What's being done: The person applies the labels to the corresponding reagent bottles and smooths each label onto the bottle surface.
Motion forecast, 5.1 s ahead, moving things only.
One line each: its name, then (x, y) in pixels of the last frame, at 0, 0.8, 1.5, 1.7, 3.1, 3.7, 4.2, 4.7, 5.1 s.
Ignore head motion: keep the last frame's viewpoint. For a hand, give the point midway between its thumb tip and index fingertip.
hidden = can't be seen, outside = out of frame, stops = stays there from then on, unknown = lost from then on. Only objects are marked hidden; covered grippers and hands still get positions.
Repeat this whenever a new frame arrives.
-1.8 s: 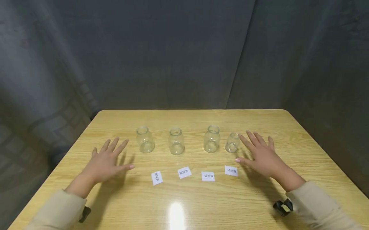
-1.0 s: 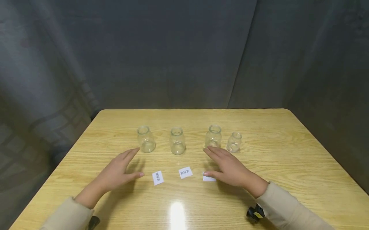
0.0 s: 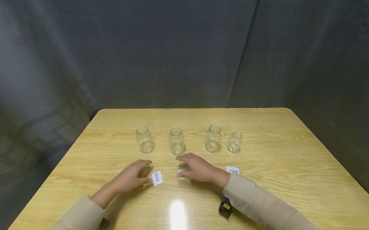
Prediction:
white printed label: (157, 178) (157, 178) (157, 178) (158, 177) (164, 161) (168, 155) (172, 155) (173, 157) (174, 158)
left hand: (153, 172) (155, 177) (155, 179) (155, 178) (162, 164) (166, 158) (167, 157) (168, 160) (169, 162)
right hand: (178, 168) (166, 171) (162, 177) (160, 178) (170, 160) (173, 154) (174, 151) (176, 153) (177, 154)

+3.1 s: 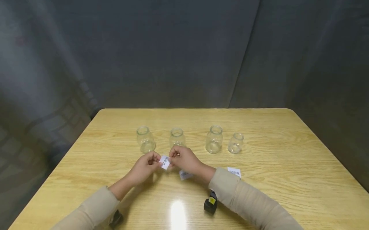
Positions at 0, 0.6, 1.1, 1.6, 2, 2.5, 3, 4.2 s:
white printed label: (165, 162) (169, 156) (173, 156) (174, 158) (175, 159) (176, 160) (173, 159) (172, 162)
left hand: (163, 165) (166, 159) (168, 158) (169, 161) (170, 163) (170, 163) (168, 161) (173, 164)
right hand: (171, 161) (173, 155) (174, 152) (177, 154) (178, 156) (178, 156) (180, 156) (174, 164)

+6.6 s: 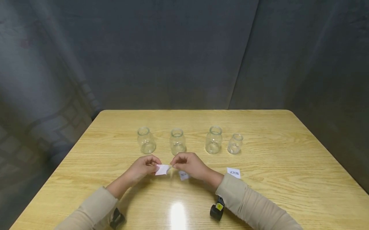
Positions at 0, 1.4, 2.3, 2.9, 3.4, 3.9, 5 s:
white printed label: (170, 168) (170, 165) (162, 161) (155, 157) (151, 154) (149, 150) (146, 148)
blank label backing paper: (161, 169) (163, 181) stops
left hand: (160, 169) (166, 164) (157, 161) (151, 159) (146, 155) (144, 152) (142, 149)
right hand: (174, 167) (171, 159) (168, 160) (160, 158) (157, 154) (153, 150) (151, 147)

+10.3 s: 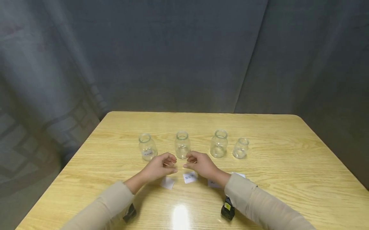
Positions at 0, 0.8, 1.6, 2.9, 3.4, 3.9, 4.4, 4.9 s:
white printed label: (190, 177) (190, 177) (189, 177) (187, 173) (189, 167) (190, 162) stops
left hand: (178, 167) (185, 174) (187, 175) (187, 173) (188, 166) (189, 162) stops
right hand: (186, 163) (193, 175) (193, 179) (193, 173) (195, 166) (195, 166) (196, 163) (196, 162)

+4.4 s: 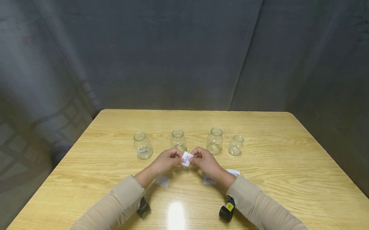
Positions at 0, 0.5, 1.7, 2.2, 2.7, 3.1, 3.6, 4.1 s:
white printed label: (187, 159) (187, 157) (190, 163) stops

